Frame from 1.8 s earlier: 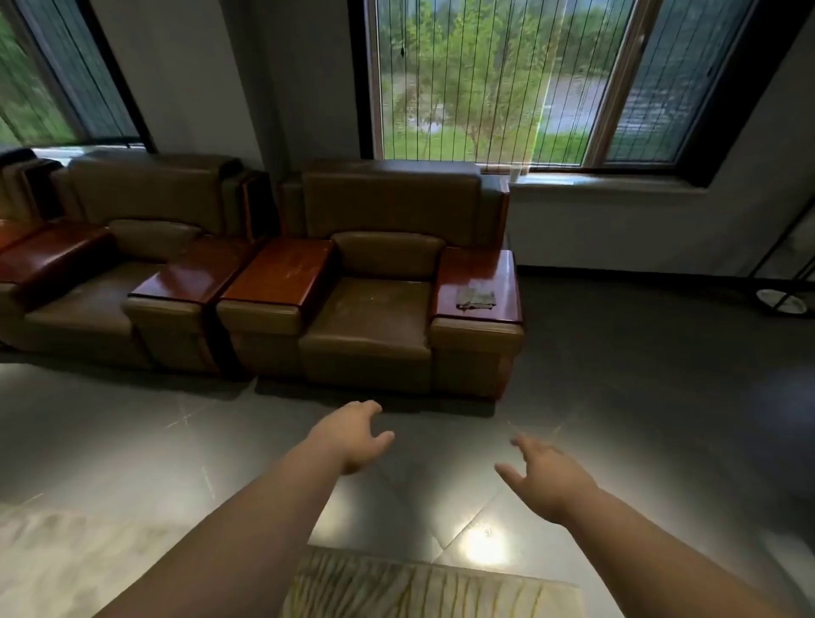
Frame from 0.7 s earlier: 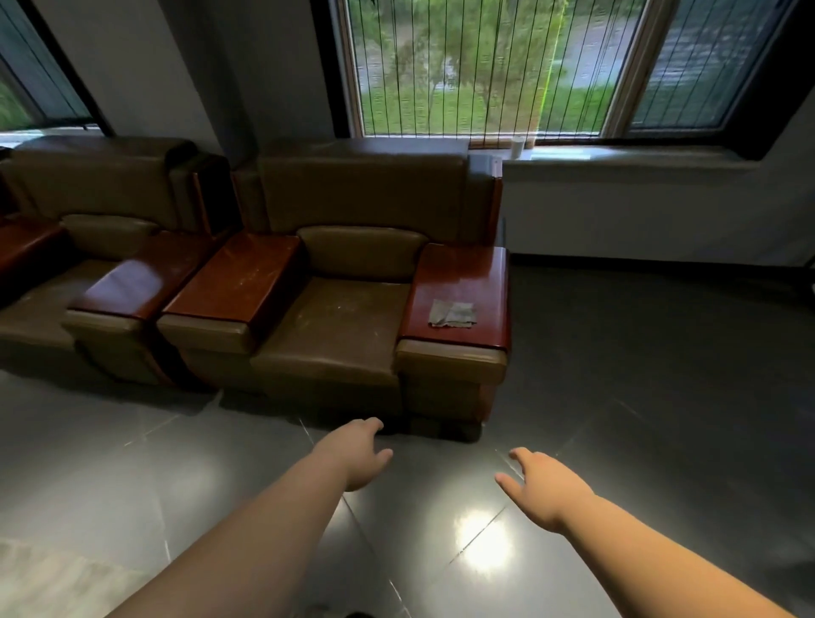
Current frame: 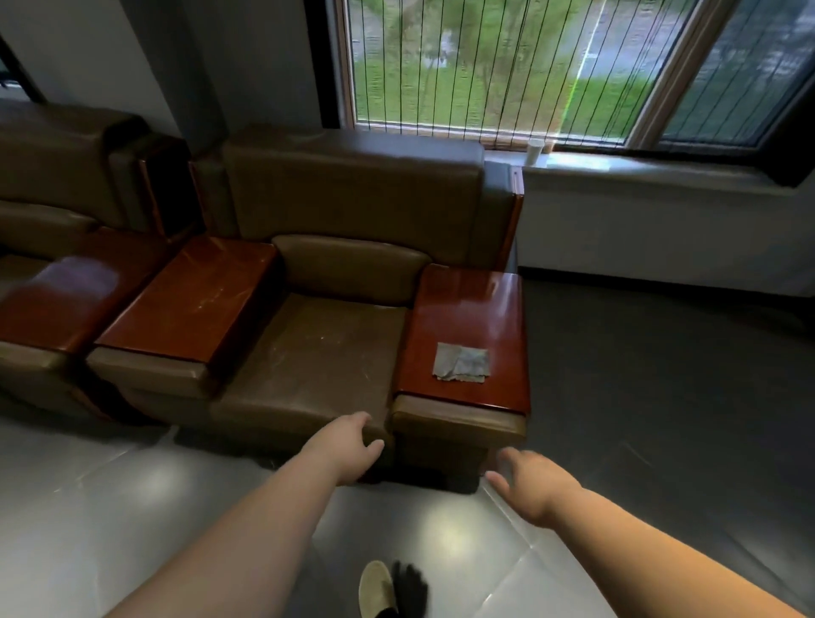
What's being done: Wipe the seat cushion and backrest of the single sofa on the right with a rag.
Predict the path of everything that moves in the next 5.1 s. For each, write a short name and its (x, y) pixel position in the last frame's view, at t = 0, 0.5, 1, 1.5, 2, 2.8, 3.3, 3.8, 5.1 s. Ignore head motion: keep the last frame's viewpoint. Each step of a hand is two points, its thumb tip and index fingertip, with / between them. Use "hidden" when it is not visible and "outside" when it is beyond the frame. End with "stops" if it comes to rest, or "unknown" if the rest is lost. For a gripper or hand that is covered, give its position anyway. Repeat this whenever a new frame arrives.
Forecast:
small grey rag: (461, 363) (461, 363) (461, 363) (456, 357) (445, 365) (420, 314) (353, 304) (297, 324) (255, 383)
left hand: (382, 439)/(369, 411) (388, 375)/(379, 357) (399, 351)/(386, 342) (398, 362)/(386, 357) (397, 357)/(394, 359) (361, 306)/(357, 306) (283, 293)/(283, 292) (213, 310)/(216, 311) (189, 347)/(200, 332)
right hand: (488, 472)/(499, 454) (452, 391)/(463, 386) (459, 365)/(465, 363) (447, 362)/(456, 349) (452, 361)/(450, 354) (423, 300)/(429, 304) (349, 290)/(354, 293) (289, 311)/(295, 314) (250, 368)/(262, 366)

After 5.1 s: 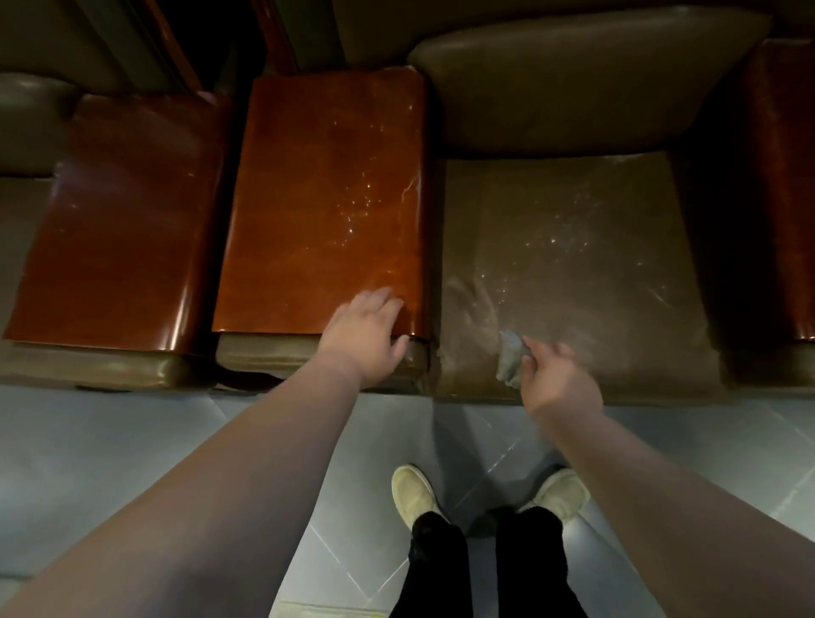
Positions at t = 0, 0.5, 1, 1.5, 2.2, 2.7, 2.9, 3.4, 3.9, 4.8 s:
small grey rag: (511, 357) (493, 345) (471, 346) (480, 345) (473, 306) (468, 280) (466, 269) (486, 270) (514, 261) (473, 263)
left hand: (411, 334)/(404, 294) (420, 322)/(420, 282) stops
right hand: (529, 350)/(531, 334) (468, 372)/(480, 332) (464, 375)/(451, 342) (469, 375)/(448, 346) (487, 332)/(450, 300) (484, 342)/(445, 314) (476, 312)/(457, 267) (499, 314)/(477, 267) (512, 290)/(516, 250) (500, 285)/(476, 248)

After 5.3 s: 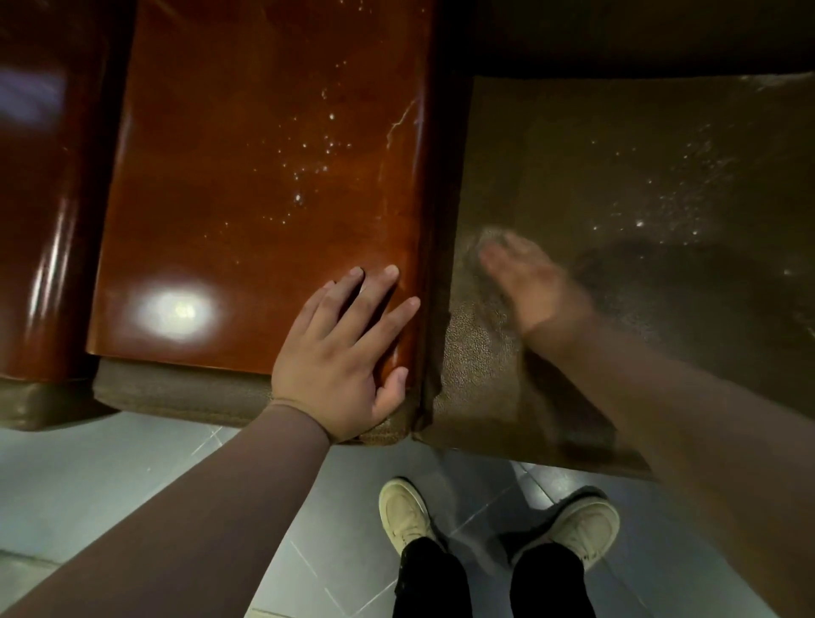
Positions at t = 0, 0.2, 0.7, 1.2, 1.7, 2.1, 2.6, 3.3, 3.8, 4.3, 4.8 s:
small grey rag: (493, 243) (496, 247) (503, 256) (508, 196) (509, 149) (496, 91) (532, 100) (545, 250) (587, 280) (601, 311) (681, 310)
left hand: (396, 364)/(402, 298) (397, 366)/(403, 299) (403, 361)/(406, 296) (431, 163)/(408, 96) (433, 160)/(407, 93) (433, 163)/(407, 93) (434, 163)/(408, 91) (430, 158)/(407, 89) (432, 155)/(409, 87) (452, 170)/(433, 100) (597, 244)/(567, 198)
right hand: (518, 298)/(478, 236) (501, 336)/(460, 270) (485, 285)/(461, 229) (498, 221)/(474, 169) (500, 186)/(480, 131) (515, 107)/(502, 48) (546, 135)/(539, 68) (542, 296)/(483, 249) (582, 318)/(523, 282) (598, 350)/(539, 303) (664, 354)/(628, 294)

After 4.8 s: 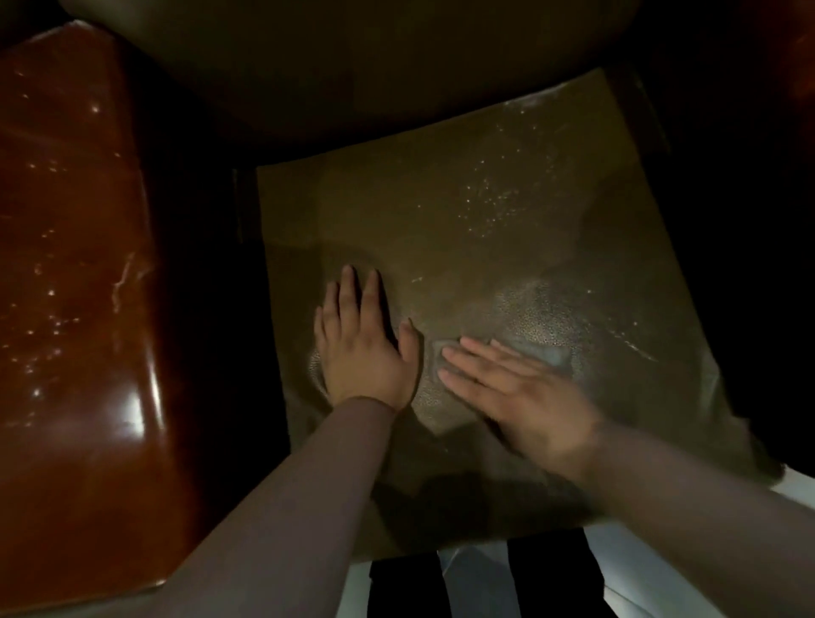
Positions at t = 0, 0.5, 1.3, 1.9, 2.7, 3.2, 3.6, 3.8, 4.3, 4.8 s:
small grey rag: (503, 359) (539, 358) (582, 226) (473, 253) (515, 151) (474, 129) (491, 122) (391, 160) (389, 167) (431, 187)
left hand: (404, 316)/(367, 274) (401, 321)/(364, 275) (405, 310)/(362, 266) (386, 251)/(346, 212) (383, 252)/(347, 213) (358, 228)/(329, 185) (356, 228)/(328, 188) stops
right hand: (508, 404)/(443, 364) (540, 393)/(481, 358) (568, 270)/(572, 198) (460, 294)/(423, 241) (506, 187)/(504, 144) (466, 167)/(463, 115) (486, 143)/(496, 113) (369, 196)/(354, 139) (419, 194)/(382, 148) (456, 221)/(422, 176)

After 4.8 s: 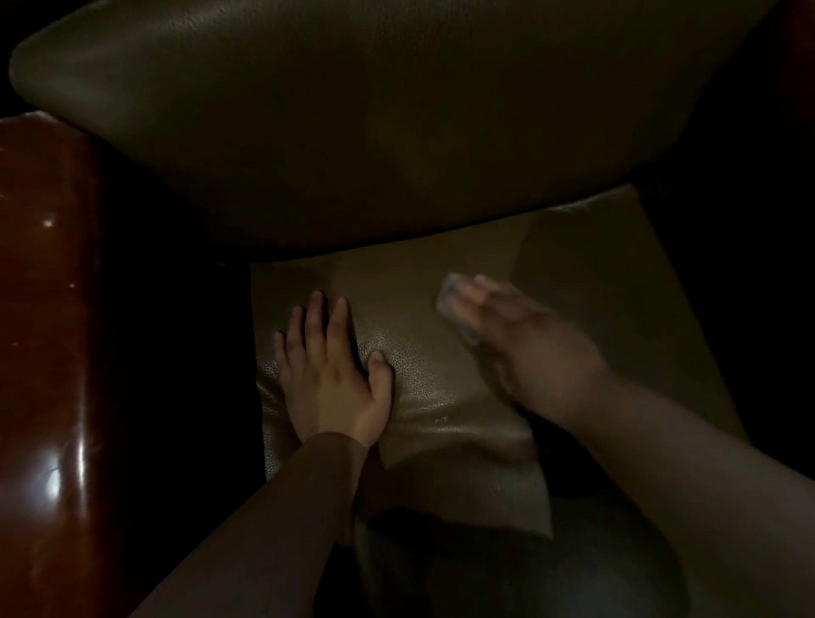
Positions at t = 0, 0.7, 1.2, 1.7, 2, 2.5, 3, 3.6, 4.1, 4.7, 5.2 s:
small grey rag: (458, 303) (635, 201) (639, 202) (626, 202) (555, 262) (635, 369) (694, 456) outside outside hidden hidden
left hand: (371, 349)/(334, 301) (487, 296)/(451, 248) (473, 300)/(439, 255) (472, 301)/(439, 255) (472, 302)/(436, 256) (472, 303)/(438, 257) (554, 400)/(513, 335) (622, 569)/(585, 471) (744, 565)/(647, 472) unknown
right hand: (486, 342)/(449, 292) (635, 223)/(643, 185) (629, 237)/(643, 189) (621, 248)/(616, 196) (599, 303)/(557, 255) (680, 424)/(655, 348) (741, 519)/(711, 434) outside outside unknown

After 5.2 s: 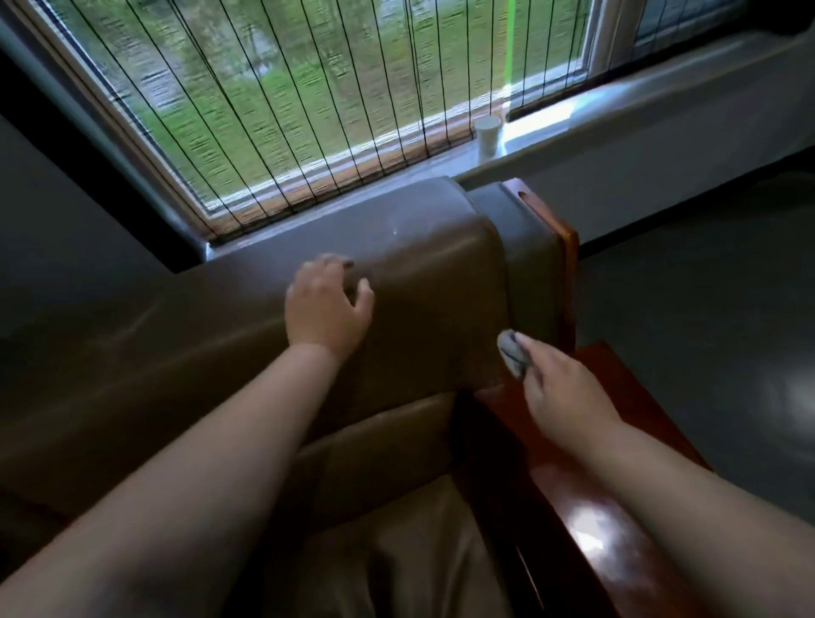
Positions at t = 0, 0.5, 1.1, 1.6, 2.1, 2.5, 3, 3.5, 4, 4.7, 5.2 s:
small grey rag: (512, 352) (418, 228) (427, 178) (401, 179) (418, 206) (430, 211) (393, 210) (354, 215) (317, 212) (251, 311) (169, 344)
left hand: (364, 282)/(350, 265) (345, 245)/(330, 224) (345, 244)/(331, 221) (345, 244)/(331, 221) (341, 245)/(330, 221) (339, 246)/(330, 223) (233, 299)/(225, 281) (233, 302)/(228, 281) (231, 304)/(228, 281) (221, 300)/(223, 282) (50, 366)/(46, 356)
right hand: (528, 368)/(514, 334) (425, 240)/(415, 221) (432, 176)/(427, 168) (407, 182)/(398, 178) (423, 210)/(416, 192) (433, 217)/(431, 196) (392, 214)/(394, 193) (353, 219)/(354, 204) (321, 230)/(312, 224) (279, 329)/(246, 308) (207, 357)/(155, 338)

